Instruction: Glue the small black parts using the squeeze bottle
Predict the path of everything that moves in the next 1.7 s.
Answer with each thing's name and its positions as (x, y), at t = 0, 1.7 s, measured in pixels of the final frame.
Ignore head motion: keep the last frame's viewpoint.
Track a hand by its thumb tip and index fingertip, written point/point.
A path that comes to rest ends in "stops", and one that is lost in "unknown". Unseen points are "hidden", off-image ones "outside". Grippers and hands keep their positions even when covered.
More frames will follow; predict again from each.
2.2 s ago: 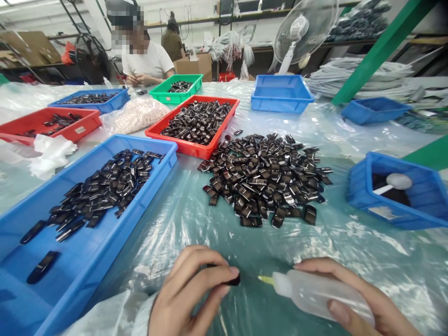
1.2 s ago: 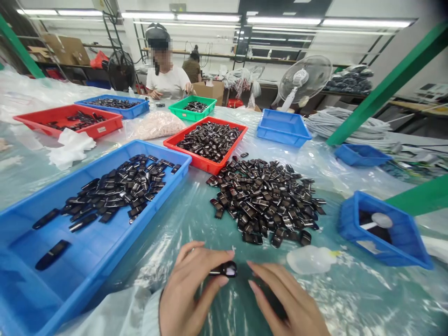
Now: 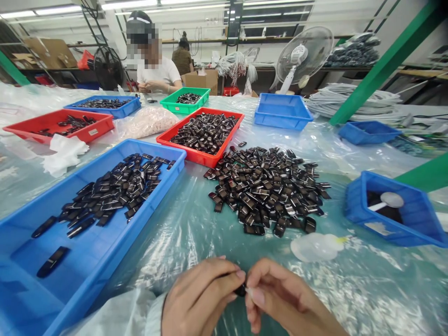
left hand: (235, 290)/(243, 278) (225, 217)/(222, 203)

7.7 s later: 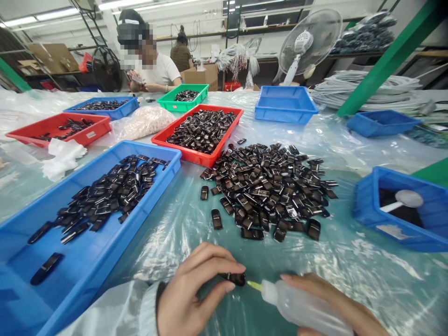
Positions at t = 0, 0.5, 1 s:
small black plastic part: (234, 277) (208, 239) (206, 238)
left hand: (232, 280)/(247, 272) (211, 242)/(218, 231) (210, 242)/(216, 229)

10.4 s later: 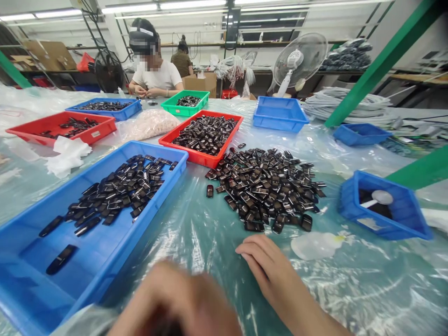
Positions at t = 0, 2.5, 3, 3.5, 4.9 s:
translucent squeeze bottle with yellow nozzle: (316, 245) (316, 245) (316, 245) (316, 245) (313, 269)
small black plastic part: (209, 190) (209, 190) (219, 203) (222, 221) hidden
left hand: (209, 270)/(231, 265) (229, 228)/(223, 198) (226, 220)/(225, 211) (223, 228)/(225, 216) (219, 251)/(228, 259)

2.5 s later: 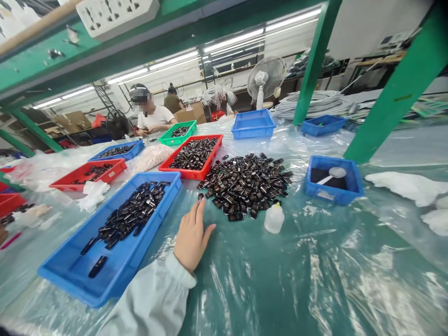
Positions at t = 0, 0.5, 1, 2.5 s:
translucent squeeze bottle with yellow nozzle: (274, 218) (274, 218) (274, 218) (274, 237)
small black plastic part: (201, 197) (208, 206) (212, 221) hidden
left hand: (212, 221)/(204, 200) (212, 217)/(212, 211) (212, 225)/(213, 215) (207, 240)/(218, 247)

